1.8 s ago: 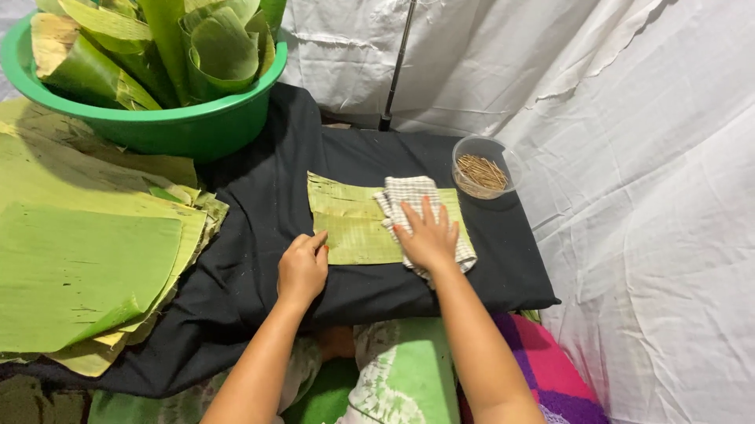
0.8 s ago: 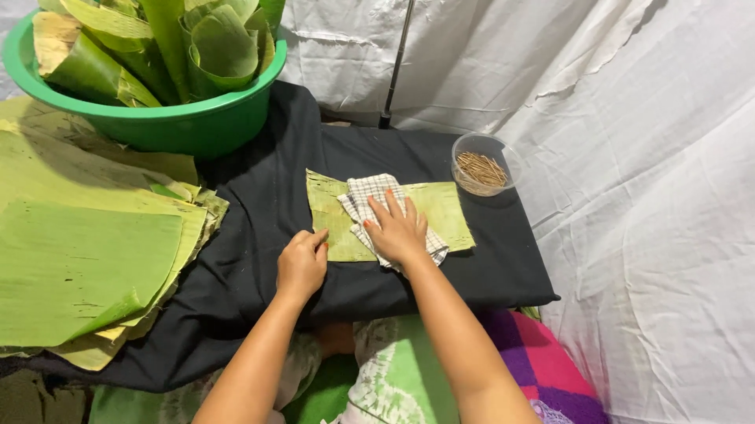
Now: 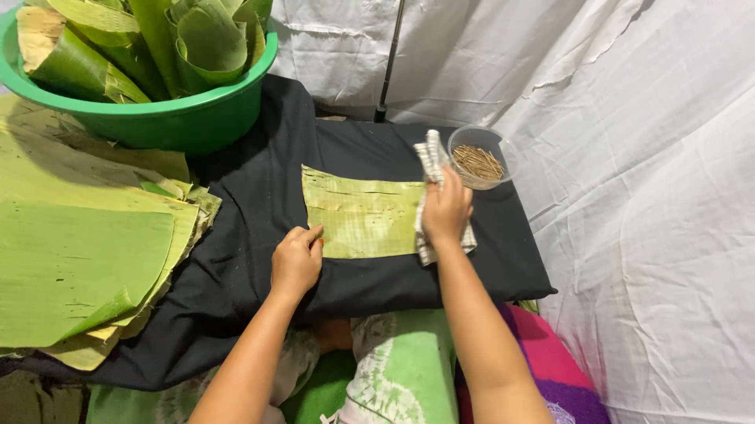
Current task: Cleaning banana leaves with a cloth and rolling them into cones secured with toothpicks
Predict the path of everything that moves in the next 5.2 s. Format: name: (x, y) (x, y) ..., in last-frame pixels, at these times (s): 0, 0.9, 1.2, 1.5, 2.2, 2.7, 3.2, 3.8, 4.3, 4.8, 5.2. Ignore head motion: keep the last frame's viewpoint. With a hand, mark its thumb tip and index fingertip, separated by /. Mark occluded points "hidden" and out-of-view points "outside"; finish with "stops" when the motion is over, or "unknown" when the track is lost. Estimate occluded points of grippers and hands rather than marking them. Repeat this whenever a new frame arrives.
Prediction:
white checkered cloth: (439, 198) (446, 225) (447, 216) (371, 229) (447, 210) (383, 226) (389, 224) (354, 213) (317, 205) (383, 204) (305, 190)
left hand: (317, 242)/(320, 230) (312, 241)/(314, 224) (309, 243)/(315, 227) (311, 242)/(318, 230) (310, 243)/(318, 233) (309, 244)/(317, 233) (364, 239)/(366, 218) (394, 228)/(385, 206) (329, 190)/(317, 186) (405, 218)/(391, 194) (321, 196)/(306, 178)
right hand: (429, 185)/(437, 172) (429, 215)/(435, 202) (436, 210)/(442, 197) (351, 222)/(355, 205) (438, 199)/(447, 193) (400, 216)/(401, 207) (442, 231)/(444, 216) stops

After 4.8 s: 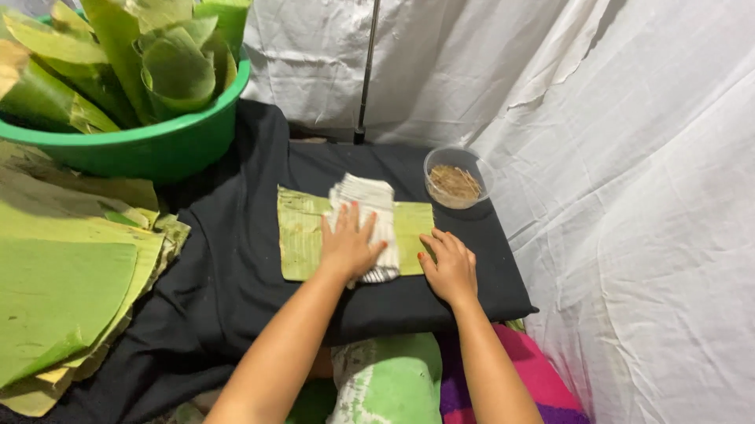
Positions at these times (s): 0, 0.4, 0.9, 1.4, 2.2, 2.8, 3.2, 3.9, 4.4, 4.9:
white checkered cloth: (363, 227) (285, 215) (359, 234) (292, 238) (351, 236) (290, 227) (342, 240) (308, 239) (292, 237) (326, 234)
left hand: (386, 242)/(373, 217) (302, 221)/(286, 203) (388, 256)/(381, 232) (321, 247)/(313, 228) (390, 253)/(385, 231) (322, 228)/(321, 216) (366, 230)/(370, 222) (354, 254)/(343, 230) (321, 225)/(320, 225) (368, 248)/(357, 225)

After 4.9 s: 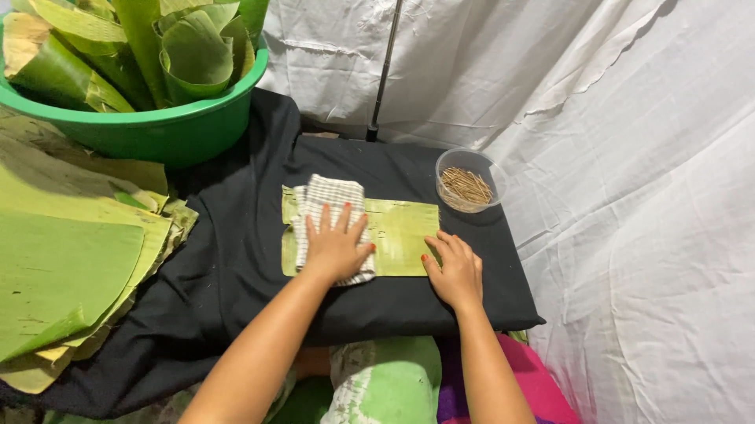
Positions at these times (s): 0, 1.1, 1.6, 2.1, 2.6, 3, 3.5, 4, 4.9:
white checkered cloth: (333, 227) (203, 223) stops
rectangular banana leaf piece: (373, 236) (373, 236) (356, 244) (353, 241) (367, 267) (364, 239) (360, 236) (357, 248) (357, 248)
left hand: (374, 244)/(364, 220) (251, 251)/(239, 226) (280, 265)/(286, 261) (274, 246)/(284, 243) (272, 215)/(279, 210) (290, 204)/(297, 202) (293, 203)/(295, 199) (255, 260)/(250, 232) (229, 257)/(222, 247)
right hand: (424, 256)/(427, 241) (427, 254)/(431, 241) (455, 283)/(439, 258) (452, 263)/(445, 259) (473, 220)/(471, 215) (448, 212)/(447, 209) (434, 231)/(428, 223) (413, 238)/(425, 218) (411, 239)/(424, 217)

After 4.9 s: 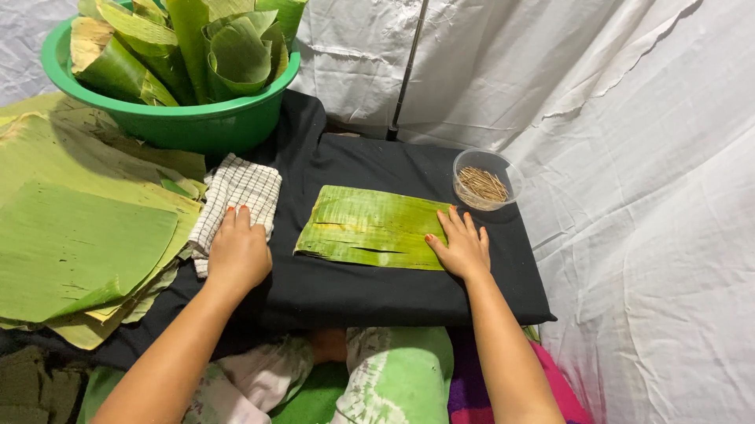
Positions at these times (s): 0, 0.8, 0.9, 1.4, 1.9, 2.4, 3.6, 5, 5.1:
white checkered cloth: (237, 212) (397, 252) (397, 252) (368, 241) (318, 235) (379, 238) (324, 214) (380, 228) (397, 244)
left hand: (259, 242)/(252, 233) (421, 267)/(420, 249) (429, 272)/(428, 243) (407, 256)/(395, 235) (354, 240)/(347, 223) (392, 236)/(395, 223) (337, 209)/(333, 204) (393, 229)/(391, 208) (411, 255)/(409, 228)

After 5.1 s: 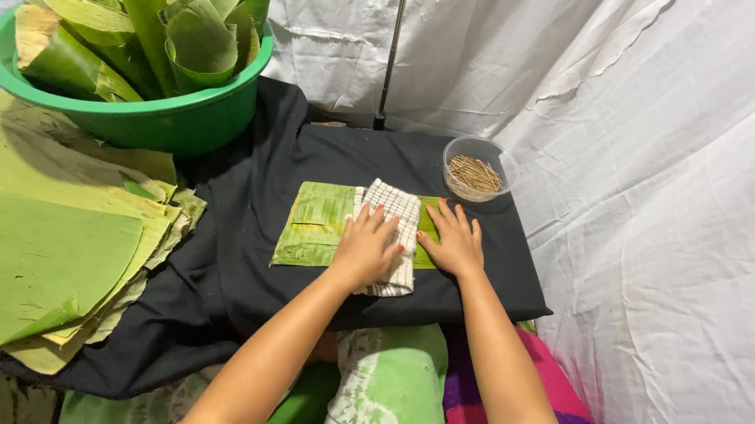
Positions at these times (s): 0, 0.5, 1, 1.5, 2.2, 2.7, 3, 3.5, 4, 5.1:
white checkered cloth: (385, 237) (335, 210) (332, 218) (343, 237) (351, 220) (372, 243) (372, 243) (373, 240) (433, 235) (419, 225)
left hand: (400, 248)/(397, 220) (362, 220)/(346, 198) (331, 205)/(329, 193) (378, 256)/(370, 228) (365, 211)/(362, 197) (320, 248)/(312, 226) (322, 250)/(321, 227) stops
right hand: (416, 230)/(430, 208) (416, 229)/(431, 208) (417, 229)/(430, 207) (417, 227)/(431, 206) (417, 228)/(430, 207) (420, 229)/(434, 208) (386, 223)/(395, 205) (342, 241)/(360, 215) (414, 230)/(423, 213) (394, 229)/(396, 210)

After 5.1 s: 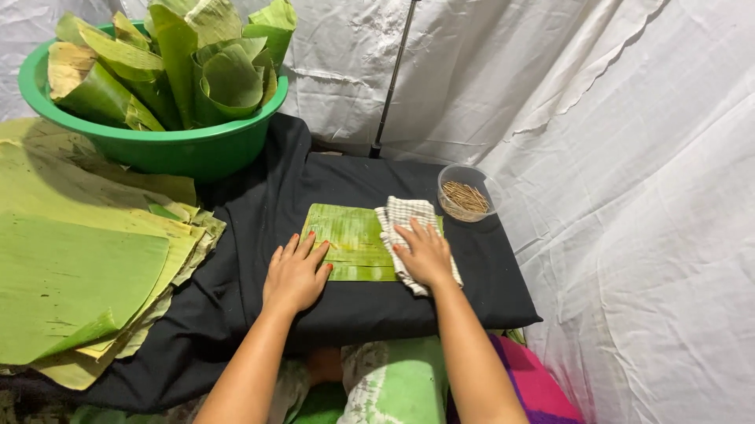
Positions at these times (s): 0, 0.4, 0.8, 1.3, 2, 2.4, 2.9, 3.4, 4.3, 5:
white checkered cloth: (416, 243) (427, 244) (365, 256) (385, 256) (418, 241) (372, 248) (415, 241) (403, 249) (419, 260) (448, 265)
left hand: (327, 265)/(326, 246) (326, 266)/(326, 247) (326, 265)/(325, 246) (326, 264)/(326, 246) (327, 266)/(325, 246) (327, 265)/(325, 245) (328, 265)/(326, 246) (328, 266)/(325, 247) (327, 266)/(326, 246) (341, 284)/(332, 252)
right hand: (395, 247)/(396, 229) (424, 230)/(425, 228) (340, 263)/(345, 242) (362, 262)/(365, 240) (414, 241)/(411, 227) (350, 257)/(352, 235) (384, 242)/(399, 219) (392, 247)/(392, 232) (393, 262)/(402, 241) (443, 263)/(442, 246)

